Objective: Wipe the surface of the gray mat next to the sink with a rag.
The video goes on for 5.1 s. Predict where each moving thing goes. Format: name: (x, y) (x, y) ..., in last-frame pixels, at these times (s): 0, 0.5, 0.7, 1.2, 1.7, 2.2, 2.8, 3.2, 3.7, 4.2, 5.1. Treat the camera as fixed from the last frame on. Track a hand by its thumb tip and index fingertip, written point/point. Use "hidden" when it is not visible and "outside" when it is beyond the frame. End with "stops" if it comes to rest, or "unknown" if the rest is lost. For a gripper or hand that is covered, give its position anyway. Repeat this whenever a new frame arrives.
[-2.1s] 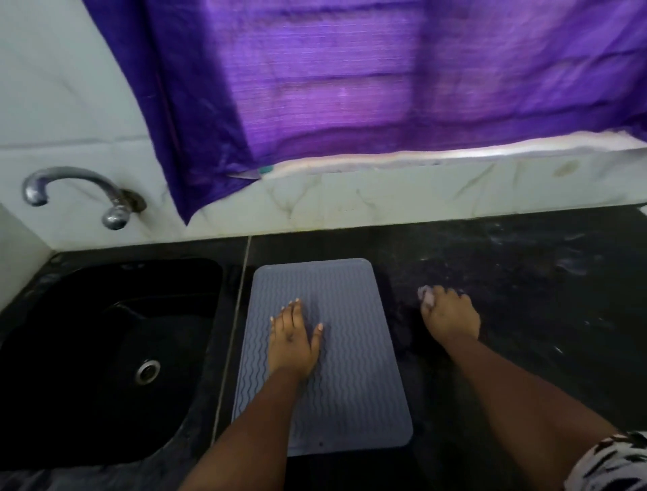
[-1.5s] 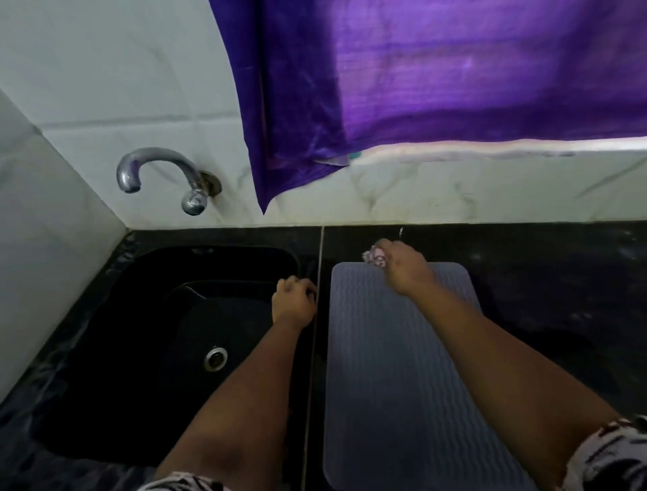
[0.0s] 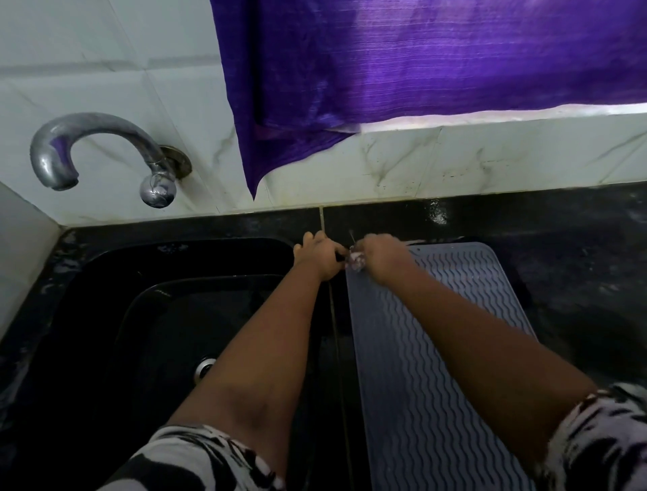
plaid rag: (357, 261) (364, 265) (356, 303) (363, 288) (390, 421) (394, 482) (386, 459) (381, 427) (410, 443) (442, 423) (390, 328)
left hand: (349, 261)/(349, 254) (354, 264)/(350, 259) (355, 260)/(346, 257) (354, 264)/(348, 253) (368, 276)/(350, 252) (381, 307)/(356, 276) (382, 325)/(357, 293) (382, 325)/(364, 286) (382, 325)/(364, 285) (382, 326)/(366, 294) (367, 333)/(362, 248)
right hand: (360, 257)/(356, 251) (366, 272)/(364, 263) (355, 311)/(361, 295) (367, 295)/(366, 281) (396, 424)/(388, 421) (397, 490)/(392, 464) (387, 461)/(378, 433) (395, 441)/(383, 423) (425, 468)/(418, 426) (435, 422)/(433, 422) (392, 324)/(392, 318)

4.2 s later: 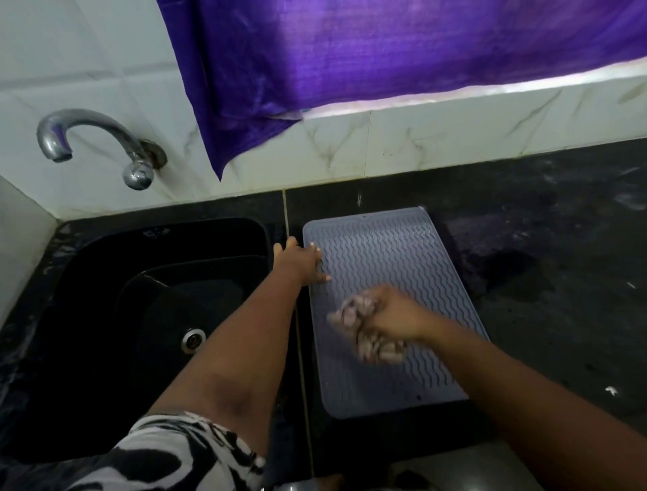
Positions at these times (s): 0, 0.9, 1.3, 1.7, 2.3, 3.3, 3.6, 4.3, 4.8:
plaid rag: (362, 326) (333, 272) (329, 271) (328, 228) (341, 237) (342, 331) (364, 409) (397, 397) (376, 273)
left hand: (330, 274)/(319, 253) (321, 285)/(317, 218) (321, 284)/(316, 217) (324, 286)/(316, 216) (329, 265)/(332, 239) (337, 280)/(321, 252) (338, 281)/(322, 250) (345, 330)/(330, 298) (328, 273)/(318, 257)
right hand: (356, 325)/(356, 327) (333, 268)/(336, 265) (330, 271)/(338, 261) (333, 235)/(331, 223) (344, 241)/(341, 235) (341, 333)/(343, 318) (363, 414)/(366, 408) (403, 412)/(395, 413) (370, 274)/(372, 272)

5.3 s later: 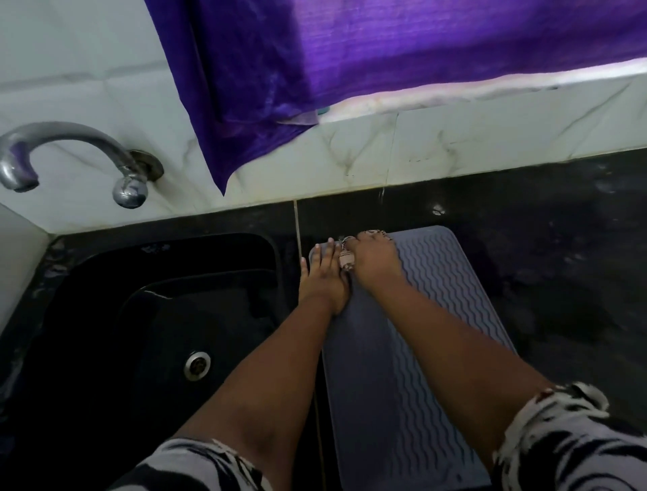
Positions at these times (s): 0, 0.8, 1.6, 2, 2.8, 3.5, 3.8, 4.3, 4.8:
plaid rag: (348, 256) (362, 315) (391, 448) (383, 380) outside (414, 305) (370, 237) (383, 305) (394, 375)
left hand: (343, 267)/(335, 242) (345, 267)/(335, 241) (353, 293)/(345, 270) (370, 335)/(356, 308) (401, 377)/(366, 335) (381, 329)/(359, 277) (367, 330)/(355, 245) (366, 335)/(352, 246) (355, 338)/(350, 247)
right hand: (350, 255)/(349, 244) (364, 318)/(356, 293) (392, 458)/(379, 429) (392, 388)/(383, 361) outside/(422, 475) (411, 304)/(411, 308) (375, 249)/(369, 232) (386, 309)/(384, 297) (390, 378)/(380, 354)

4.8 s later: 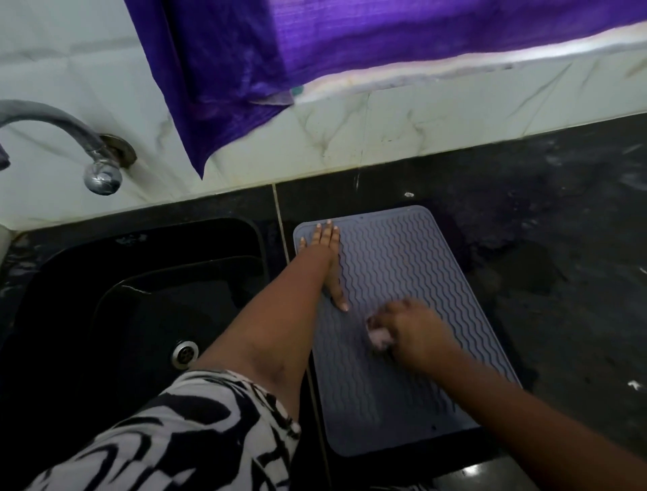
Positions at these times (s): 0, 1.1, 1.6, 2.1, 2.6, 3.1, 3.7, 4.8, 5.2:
plaid rag: (380, 335) (390, 360) (454, 479) (403, 247) (362, 248) (360, 239) (390, 265) (423, 400) (447, 452)
left hand: (342, 307)/(331, 225) (350, 284)/(338, 257) (349, 289)/(334, 259) (350, 252)/(345, 228) (352, 243)/(343, 216) (349, 240)/(345, 216) (347, 229)/(340, 205) (390, 301)/(360, 258) (390, 301)/(359, 259)
right hand: (376, 338)/(366, 318) (400, 363)/(384, 342) (467, 484)/(440, 462) (407, 250)/(400, 250) (366, 245)/(365, 236) (362, 238)/(359, 228) (393, 267)/(390, 269) (432, 399)/(413, 375) (452, 455)/(444, 433)

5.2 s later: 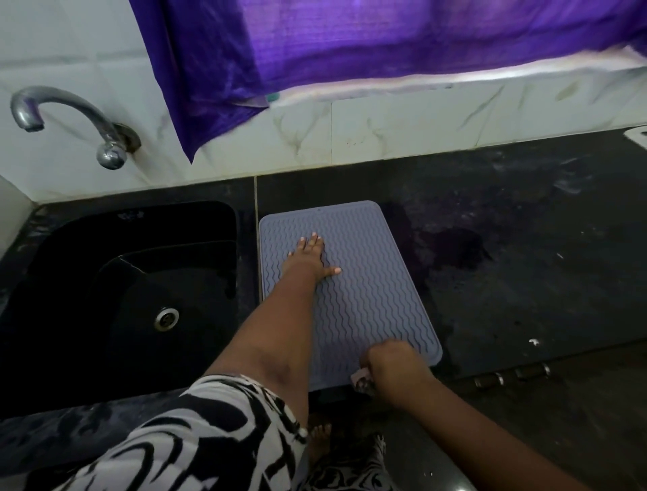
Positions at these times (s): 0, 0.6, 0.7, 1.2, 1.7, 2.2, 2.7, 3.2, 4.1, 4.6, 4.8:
plaid rag: (363, 380) (346, 198) (337, 203) (352, 269) (346, 269) (341, 263) (359, 284) (371, 366) (376, 226) (343, 232) (354, 277)
left hand: (338, 269)/(317, 235) (323, 223)/(320, 206) (324, 225)/(319, 207) (323, 223)/(319, 205) (330, 224)/(319, 206) (331, 224)/(320, 208) (340, 228)/(337, 214) (349, 258)/(339, 238) (349, 255)/(335, 206) (340, 273)/(328, 211) (339, 272)/(327, 210)
right hand: (366, 381)/(364, 367) (348, 204)/(344, 201) (339, 209)/(334, 202) (355, 270)/(355, 268) (348, 270)/(344, 254) (346, 266)/(344, 255) (359, 289)/(358, 289) (373, 389)/(364, 361) (375, 231)/(378, 233) (344, 231)/(343, 226) (358, 279)/(357, 274)

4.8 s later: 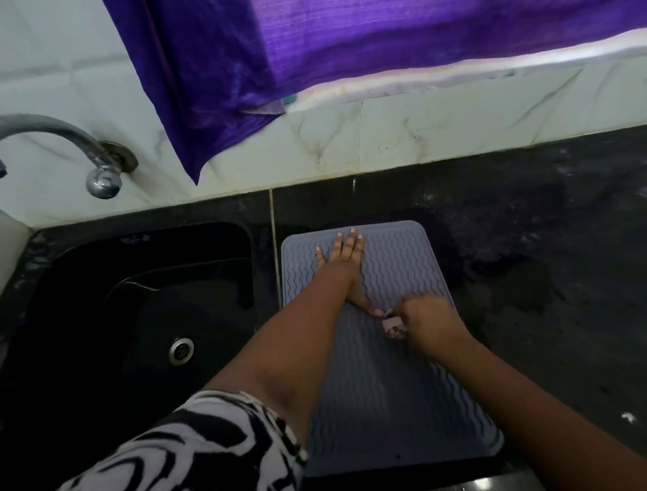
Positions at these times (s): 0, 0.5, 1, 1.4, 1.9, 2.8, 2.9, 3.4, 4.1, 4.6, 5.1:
plaid rag: (394, 326) (394, 341) (386, 336) (397, 365) (435, 471) (383, 224) (377, 230) (409, 308) (417, 362) (447, 445) (471, 299)
left hand: (375, 315)/(357, 235) (365, 317)/(357, 235) (375, 292)/(364, 250) (388, 302)/(372, 263) (390, 304)/(372, 263) (386, 299)/(373, 226) (385, 300)/(371, 229) (394, 277)/(372, 228) (398, 260)/(387, 240) (417, 303)/(390, 259) (399, 262)/(393, 240)
right hand: (400, 331)/(397, 320) (402, 341)/(393, 317) (397, 340)/(386, 314) (407, 369)/(395, 340) (441, 474)/(423, 427) (393, 228)/(384, 223) (387, 230)/(380, 224) (411, 311)/(408, 305) (411, 363)/(412, 362) (433, 447)/(435, 446) (482, 305)/(477, 306)

